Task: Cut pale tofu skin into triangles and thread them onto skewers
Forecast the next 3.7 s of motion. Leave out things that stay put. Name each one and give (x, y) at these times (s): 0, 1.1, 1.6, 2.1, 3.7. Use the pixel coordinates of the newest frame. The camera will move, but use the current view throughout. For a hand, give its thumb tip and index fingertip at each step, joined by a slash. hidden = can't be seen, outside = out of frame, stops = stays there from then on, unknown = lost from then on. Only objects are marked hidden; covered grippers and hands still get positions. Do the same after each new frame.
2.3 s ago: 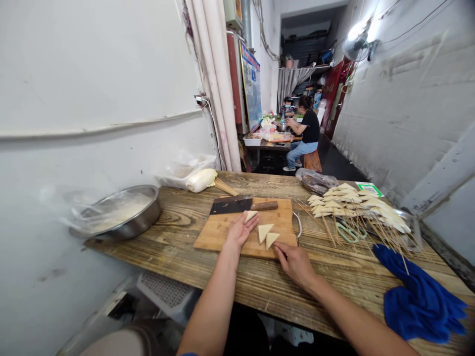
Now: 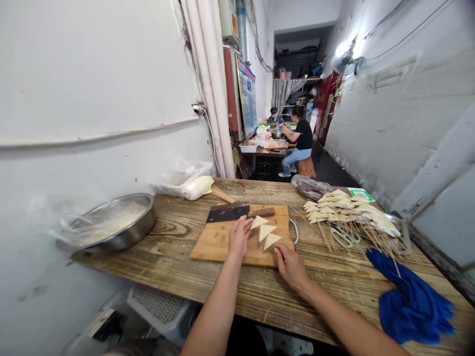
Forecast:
bamboo skewer with tofu skin triangles: (268, 235) (258, 244) (261, 235) (263, 237) (364, 202)
pale tofu skin triangle: (258, 222) (247, 232) (249, 218) (252, 220) hidden
left hand: (244, 218)/(248, 216) (263, 247)/(264, 248) (261, 233)/(265, 234) (260, 224)/(261, 225) (291, 245)/(288, 237)
right hand: (277, 250)/(272, 248) (265, 265)/(261, 262) (269, 262)/(266, 255) (274, 264)/(268, 257) (366, 208)/(366, 215)

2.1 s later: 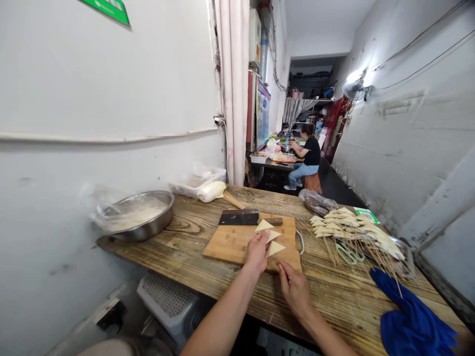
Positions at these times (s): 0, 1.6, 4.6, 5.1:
bamboo skewer with tofu skin triangles: (272, 242) (368, 221) hidden hidden
metal tray piled with tofu skewers: (359, 233) (359, 233) (355, 246) (359, 244)
left hand: (271, 230)/(271, 231) (297, 253)/(294, 246) unknown
right hand: (282, 268)/(276, 262) (370, 227)/(370, 234) (406, 263)/(408, 263) (407, 262)/(401, 256)

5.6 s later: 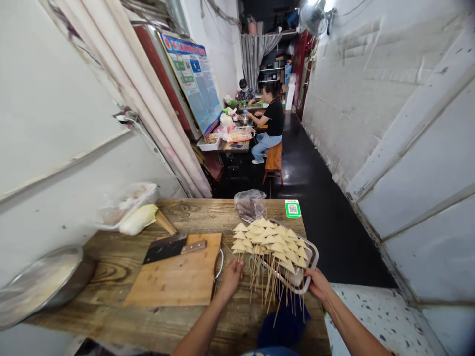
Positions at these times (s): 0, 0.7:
metal tray piled with tofu skewers: (280, 251) (277, 236)
small bunch of tofu skin skewers: (242, 240) (225, 239)
left hand: (244, 260)/(241, 269) (232, 262)/(232, 271)
right hand: (305, 273)/(304, 268) (309, 254)/(307, 249)

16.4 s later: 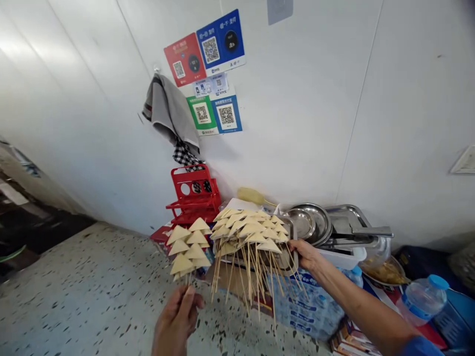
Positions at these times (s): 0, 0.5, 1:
metal tray piled with tofu skewers: (254, 237) (284, 213) (284, 215)
small bunch of tofu skin skewers: (189, 251) (230, 215) (251, 196)
right hand: (290, 251)/(291, 245) (309, 229)/(311, 225) (306, 230)/(308, 223)

